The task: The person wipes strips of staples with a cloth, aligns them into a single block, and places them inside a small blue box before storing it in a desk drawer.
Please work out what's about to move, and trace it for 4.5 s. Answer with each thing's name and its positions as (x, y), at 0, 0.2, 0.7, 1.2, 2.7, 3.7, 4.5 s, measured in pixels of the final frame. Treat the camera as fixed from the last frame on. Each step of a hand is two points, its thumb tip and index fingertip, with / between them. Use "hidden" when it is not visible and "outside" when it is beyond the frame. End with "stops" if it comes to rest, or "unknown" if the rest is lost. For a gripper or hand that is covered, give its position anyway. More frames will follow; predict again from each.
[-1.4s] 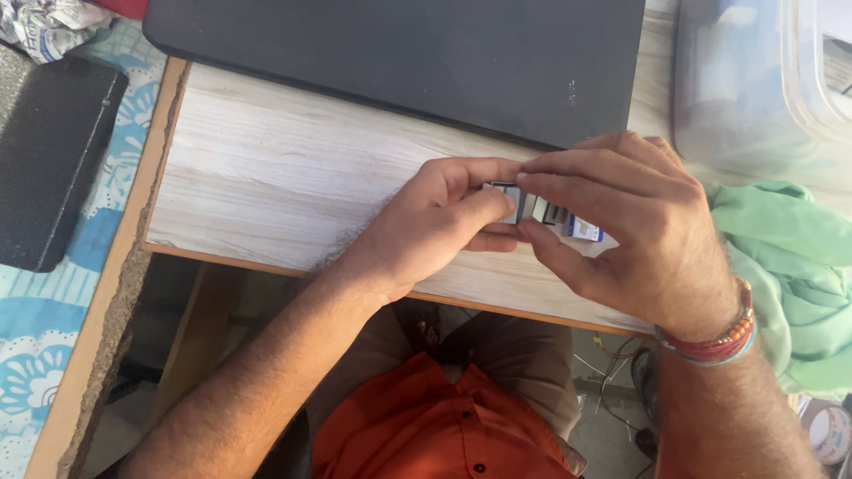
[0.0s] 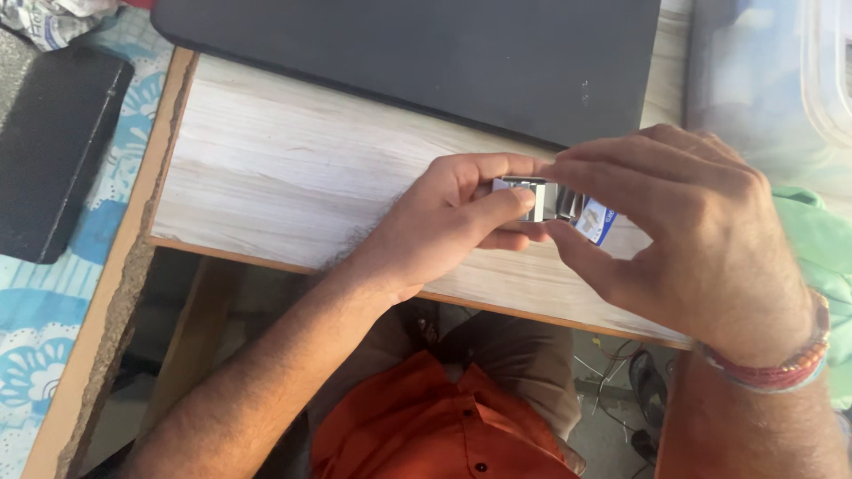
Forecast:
blue staple box sleeve: (594, 220) (594, 220) (594, 220) (594, 220) (594, 220) (594, 220) (646, 222)
left hand: (522, 197)/(543, 174) (523, 196)/(545, 174) (525, 193)/(533, 169) (525, 195)/(550, 172) (525, 195)/(552, 179) (542, 200)/(556, 184) (533, 190)/(544, 182)
right hand: (553, 220)/(548, 174) (550, 223)/(541, 178) (539, 220)/(540, 172) (583, 214)/(591, 162) (578, 206)/(559, 177) (576, 204)/(558, 183) (593, 239)/(632, 169)

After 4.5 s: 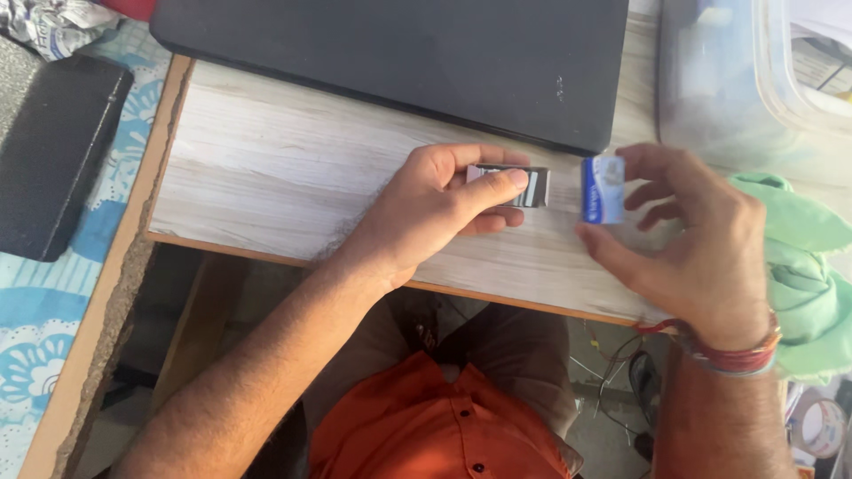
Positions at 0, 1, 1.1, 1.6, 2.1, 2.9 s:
small staple box inner tray: (507, 185) (503, 190) (502, 192) (505, 205) (626, 255) (832, 457)
blue staple box sleeve: (602, 189) (567, 213) (569, 210) (568, 225) (707, 296) outside
block of silver staple strips: (520, 188) (512, 191) (511, 193) (512, 204) (632, 257) hidden
left hand: (512, 179)/(525, 174) (520, 191)/(531, 177) (520, 194)/(530, 180) (526, 207)/(534, 193) (659, 267)/(658, 262) outside/(844, 459)
right hand: (574, 226)/(606, 157) (568, 240)/(573, 150) (568, 237)/(575, 139) (549, 247)/(549, 160) (662, 305)/(700, 239) outside

